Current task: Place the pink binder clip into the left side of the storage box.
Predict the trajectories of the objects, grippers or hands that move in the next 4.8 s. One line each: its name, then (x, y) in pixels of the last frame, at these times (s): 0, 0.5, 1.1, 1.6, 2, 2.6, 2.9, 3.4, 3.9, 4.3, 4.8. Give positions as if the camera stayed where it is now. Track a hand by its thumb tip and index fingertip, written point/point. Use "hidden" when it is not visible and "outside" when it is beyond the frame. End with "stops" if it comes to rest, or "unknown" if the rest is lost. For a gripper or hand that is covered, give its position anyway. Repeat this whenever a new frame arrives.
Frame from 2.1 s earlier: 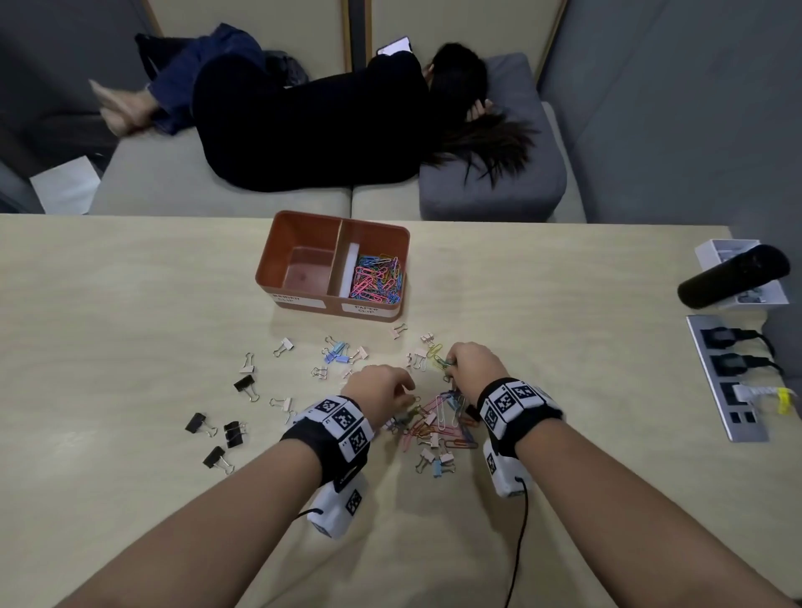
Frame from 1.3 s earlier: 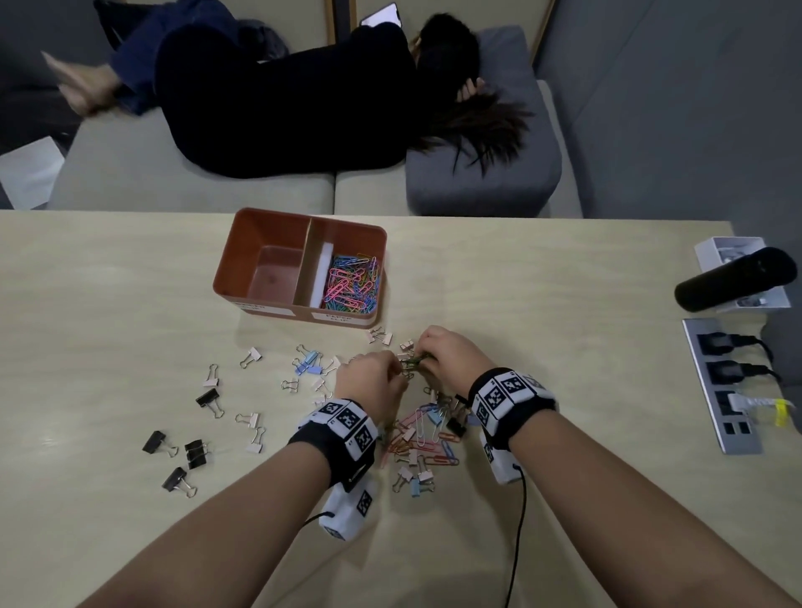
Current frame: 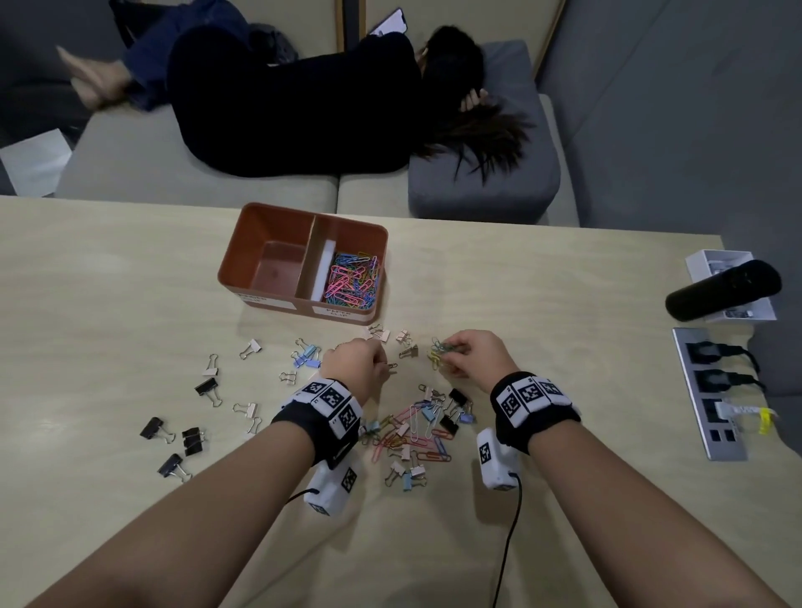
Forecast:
bunch of green and yellow paper clips: (441, 351) (425, 352) (408, 316) (389, 278) (355, 279) hidden hidden hidden hidden hidden hidden
left hand: (384, 361)/(382, 365) (366, 360)/(368, 355) (353, 367)/(353, 363) (333, 300)/(329, 295) (350, 302)/(345, 295) (383, 387)/(374, 382) (385, 387)/(379, 387) (414, 411)/(404, 403) (413, 399)/(405, 402) (406, 387)/(401, 390) (403, 397)/(400, 391)
right hand: (443, 357)/(441, 348) (430, 365)/(437, 359) (436, 367)/(429, 366) (390, 284)/(386, 279) (382, 268)/(376, 261) (419, 387)/(426, 387) (428, 383)/(425, 392) (428, 396)/(417, 394) (438, 390)/(432, 395) (455, 428)/(447, 420) (439, 417)/(430, 417)

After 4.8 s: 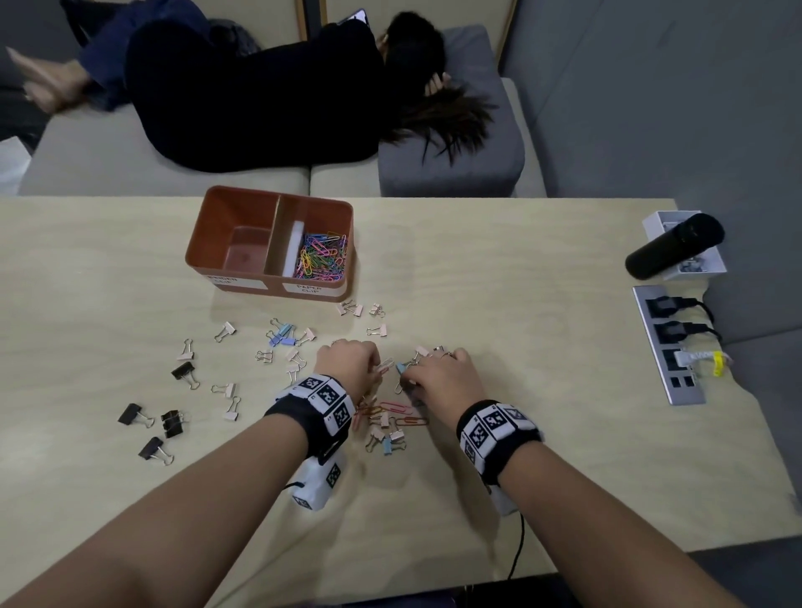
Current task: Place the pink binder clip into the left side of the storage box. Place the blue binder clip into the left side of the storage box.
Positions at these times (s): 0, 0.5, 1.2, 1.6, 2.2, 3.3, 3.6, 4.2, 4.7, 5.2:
purple binder clip: hidden hidden hidden hidden hidden hidden hidden hidden (323, 375) (328, 351)
bunch of colored paper clips: hidden hidden hidden (392, 406) (394, 404) (392, 403) (382, 348) (315, 254) hidden hidden
light blue binder clip: hidden (350, 399) (346, 375) (342, 354) stops
left hand: (379, 367)/(376, 361) (370, 353)/(362, 357) (360, 421)/(352, 397) (354, 399)/(350, 384) (341, 384)/(338, 375) (340, 385)/(332, 379) (326, 341)/(316, 349) (297, 237)/(295, 227) (331, 402)/(324, 402) (328, 373)/(332, 352)
right hand: (413, 382)/(405, 383) (412, 376)/(402, 380) (412, 389)/(409, 393) (398, 406)/(398, 396) (405, 400)/(400, 399) (393, 397)/(402, 398) (381, 345)/(383, 347) (335, 237)/(333, 232) (368, 404)/(367, 398) (372, 378)/(367, 357)

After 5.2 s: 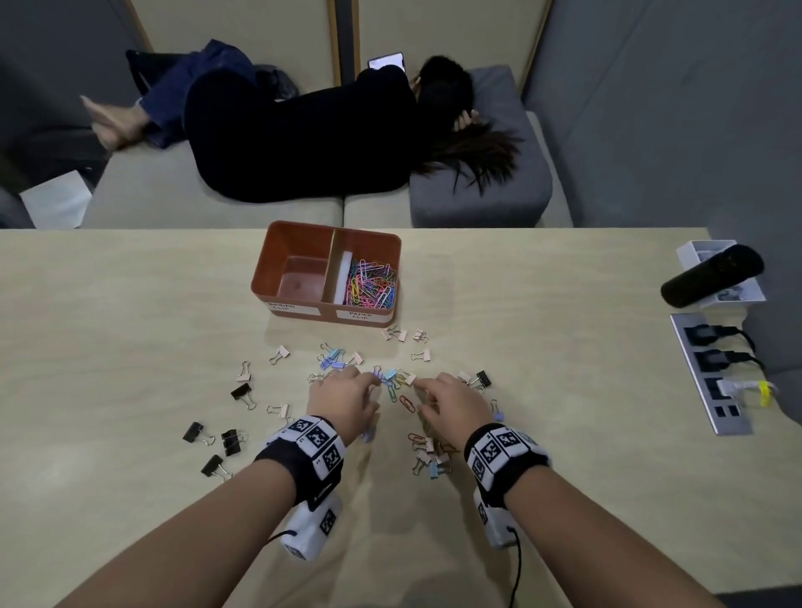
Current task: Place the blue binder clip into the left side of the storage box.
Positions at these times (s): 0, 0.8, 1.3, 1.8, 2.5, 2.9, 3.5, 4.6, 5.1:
purple binder clip: (377, 375) hidden hidden hidden hidden (365, 355) stops
left hand: (377, 396)/(379, 376) (383, 362)/(382, 356) (382, 377)/(381, 373) (396, 385)/(397, 384) (387, 384)/(388, 377) (404, 397)/(401, 386) (408, 395)/(411, 393) (424, 435)/(421, 429) (407, 420)/(401, 420)
right hand: (419, 402)/(412, 381) (401, 377)/(401, 362) (413, 374)/(415, 371) (421, 374)/(415, 375) (428, 353)/(428, 356) (444, 403)/(437, 396) (432, 421)/(432, 420) (462, 452)/(461, 452) (488, 434)/(480, 419)

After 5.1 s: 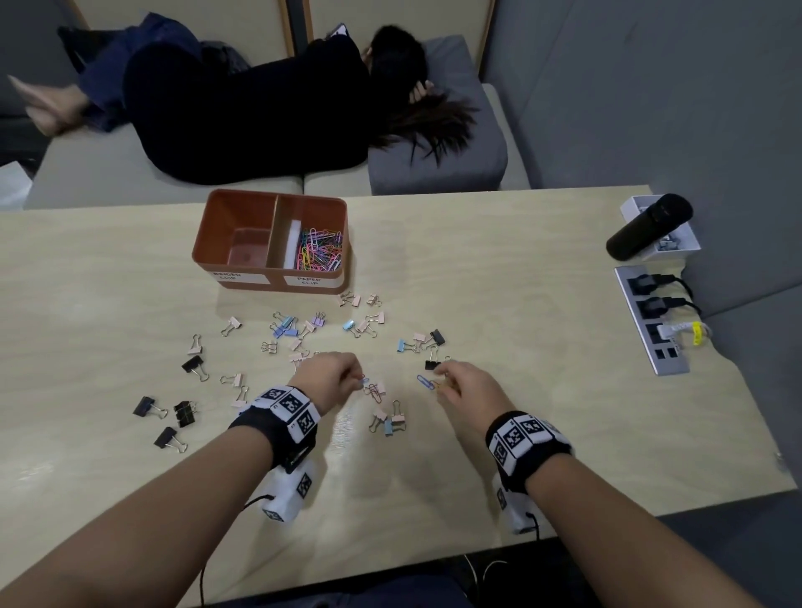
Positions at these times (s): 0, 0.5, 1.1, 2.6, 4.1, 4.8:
blue paper clip: (426, 381) (425, 380) (413, 367) hidden (322, 259) hidden
left hand: (362, 380)/(355, 380) (373, 387)/(374, 380) (372, 378)/(371, 374) (343, 373)/(336, 379) (236, 260)/(230, 264) (250, 263)/(249, 250)
right hand: (441, 387)/(434, 375) (429, 384)/(428, 382) (428, 381)/(425, 375) (409, 395)/(401, 394) (343, 261)/(341, 261) (315, 255)/(315, 254)

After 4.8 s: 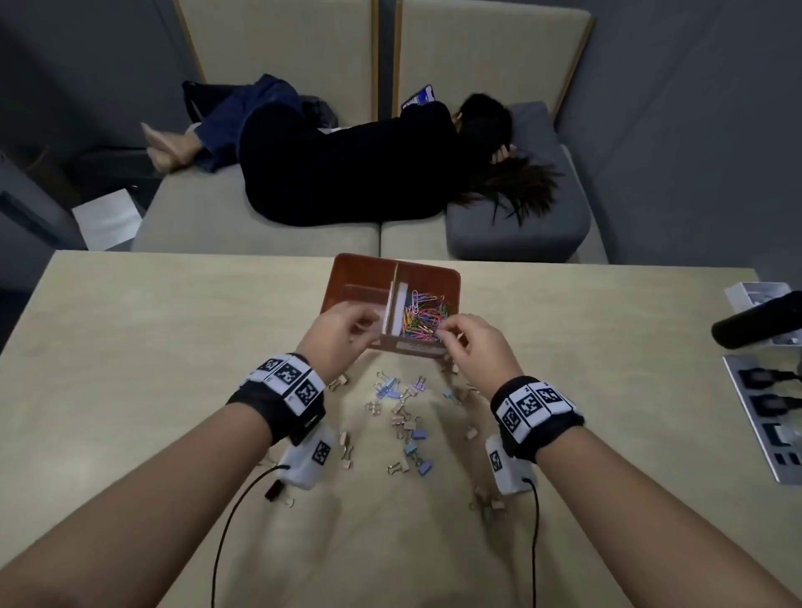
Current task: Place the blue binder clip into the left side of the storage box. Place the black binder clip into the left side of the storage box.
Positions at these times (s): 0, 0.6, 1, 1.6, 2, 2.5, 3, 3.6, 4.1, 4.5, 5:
pink binder clip: (340, 381) (340, 381) (342, 379) (372, 409) (362, 402) (351, 393) (356, 309) (347, 317) stops
purple binder clip: (419, 385) (418, 387) (418, 388) hidden hidden hidden (371, 301) (378, 310) stops
left hand: (379, 333)/(376, 318) (320, 409)/(315, 381) (342, 386)/(339, 371) (373, 413)/(377, 400) (368, 401)/(369, 395) (355, 400)/(355, 395) (348, 294)/(349, 282) (314, 427)/(307, 396) (309, 418)/(310, 397) (312, 420)/(305, 411) (313, 429)/(314, 405)
right hand: (442, 330)/(438, 328) (408, 410)/(408, 383) (408, 395)/(404, 379) (417, 398)/(418, 394) (429, 411)/(425, 413) (430, 403)/(426, 407) (377, 295)/(366, 277) (381, 401)/(376, 372) (382, 395)/(381, 391) (394, 394)/(391, 392) (395, 400)/(392, 381)

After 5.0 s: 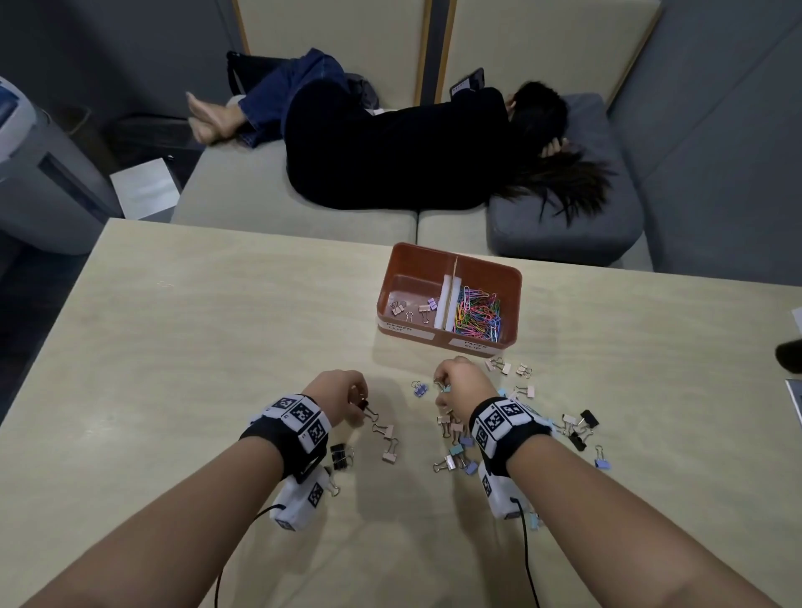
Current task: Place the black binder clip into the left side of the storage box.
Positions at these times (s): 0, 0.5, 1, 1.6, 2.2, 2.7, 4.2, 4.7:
black binder clip: (362, 405) (360, 403) (357, 393) (389, 342) (424, 286) stops
pink binder clip: (385, 430) (385, 430) (385, 430) (385, 430) (391, 432) (396, 434) (422, 424) (405, 402)
blue binder clip: (442, 386) hidden hidden (409, 293) (395, 293) stops
left hand: (361, 420)/(362, 396) (361, 414)/(359, 396) (367, 413)/(362, 397) (406, 305)/(399, 291) (396, 464)/(396, 428) (389, 434)/(393, 421) (421, 424)/(419, 415) (409, 416)/(406, 400)
right hand: (442, 398)/(439, 378) (451, 412)/(447, 397) (436, 398)/(437, 392) (431, 283)/(427, 277) (422, 403)/(417, 398) (449, 432)/(441, 416) (466, 428)/(458, 418) (443, 428)/(439, 419)

